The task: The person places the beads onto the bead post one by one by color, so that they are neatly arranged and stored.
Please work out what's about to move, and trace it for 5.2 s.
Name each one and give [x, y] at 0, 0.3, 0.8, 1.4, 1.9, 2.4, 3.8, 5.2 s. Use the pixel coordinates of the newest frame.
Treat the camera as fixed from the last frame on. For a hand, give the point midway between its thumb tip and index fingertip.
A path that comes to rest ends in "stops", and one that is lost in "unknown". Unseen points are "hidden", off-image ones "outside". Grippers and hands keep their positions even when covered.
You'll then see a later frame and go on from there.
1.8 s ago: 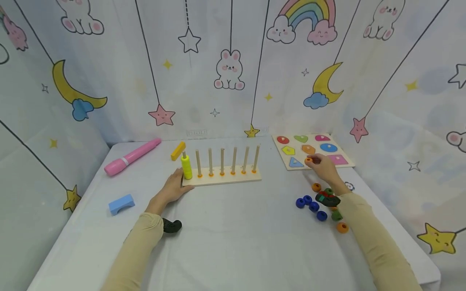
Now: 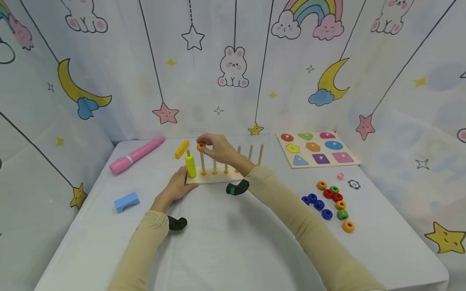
orange bead: [201, 146] [201, 155] [203, 173] stops
orange bead: [322, 185] [322, 185] [322, 185] [322, 185] [322, 185] [320, 186] [276, 142] [201, 145]
right hand: [199, 146] [199, 146] [226, 134] [283, 131] [316, 156] [318, 179] [276, 138] [196, 144]

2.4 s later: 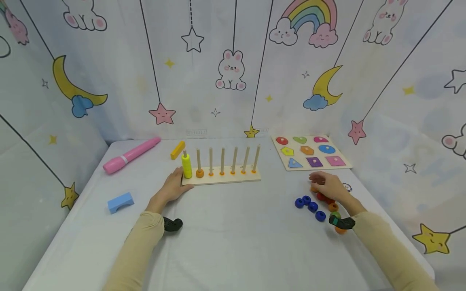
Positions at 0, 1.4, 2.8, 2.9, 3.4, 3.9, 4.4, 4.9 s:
orange bead: [315, 188] [273, 144] [198, 146] [198, 146] [200, 169] stops
right hand: [312, 181] [273, 140] [194, 144] [193, 145] [197, 143] [226, 134] [273, 134] [305, 153]

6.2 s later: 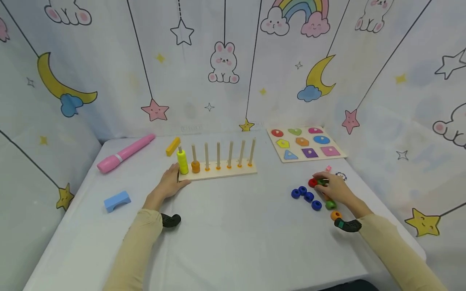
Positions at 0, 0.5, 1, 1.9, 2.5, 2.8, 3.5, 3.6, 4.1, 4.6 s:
orange bead: [328, 197] [328, 197] [328, 197] [327, 194] [327, 194] [326, 193] [263, 145] [253, 140] [209, 137] [194, 141]
right hand: [316, 182] [319, 173] [325, 179] [331, 191] [330, 192] [329, 189] [265, 142] [255, 138] [210, 135] [193, 138]

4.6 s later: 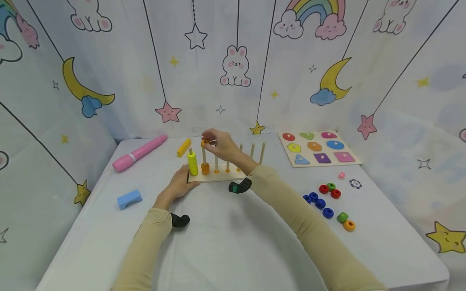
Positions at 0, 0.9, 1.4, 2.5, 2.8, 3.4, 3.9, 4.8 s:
orange bead: [205, 143] [205, 162] stops
orange bead: [349, 226] [349, 226] [349, 226] [349, 226] [348, 224] [350, 219] [332, 191] [262, 152]
right hand: [203, 140] [237, 131] [287, 139] [344, 195] [348, 210] [350, 218] [333, 189] [262, 150]

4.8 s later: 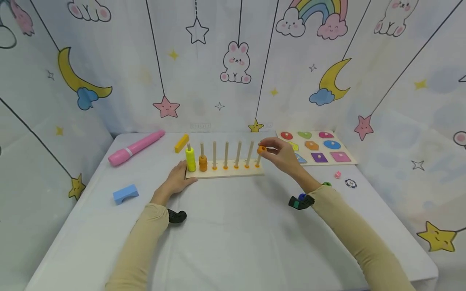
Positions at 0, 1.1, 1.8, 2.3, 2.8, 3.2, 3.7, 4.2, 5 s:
orange bead: [261, 150] [203, 140] [203, 155] stops
green bead: [327, 184] [327, 184] [327, 184] [327, 184] [327, 184] [327, 184] [327, 184] [327, 185] [303, 159]
right hand: [262, 148] [202, 139] [214, 134] [260, 124] [303, 143] [323, 162] [324, 175] [326, 183] [302, 156]

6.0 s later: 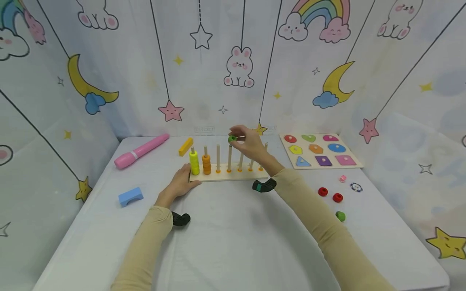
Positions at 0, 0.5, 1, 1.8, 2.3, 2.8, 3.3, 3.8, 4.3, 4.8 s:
green bead: [232, 139] [218, 143] [218, 169] stops
green bead: [341, 216] [341, 216] [341, 216] [341, 216] [341, 216] [341, 216] [341, 216] [340, 215] [330, 187] [296, 157]
right hand: [231, 136] [216, 140] [224, 137] [284, 133] [321, 153] [331, 177] [340, 204] [338, 215] [330, 187] [296, 158]

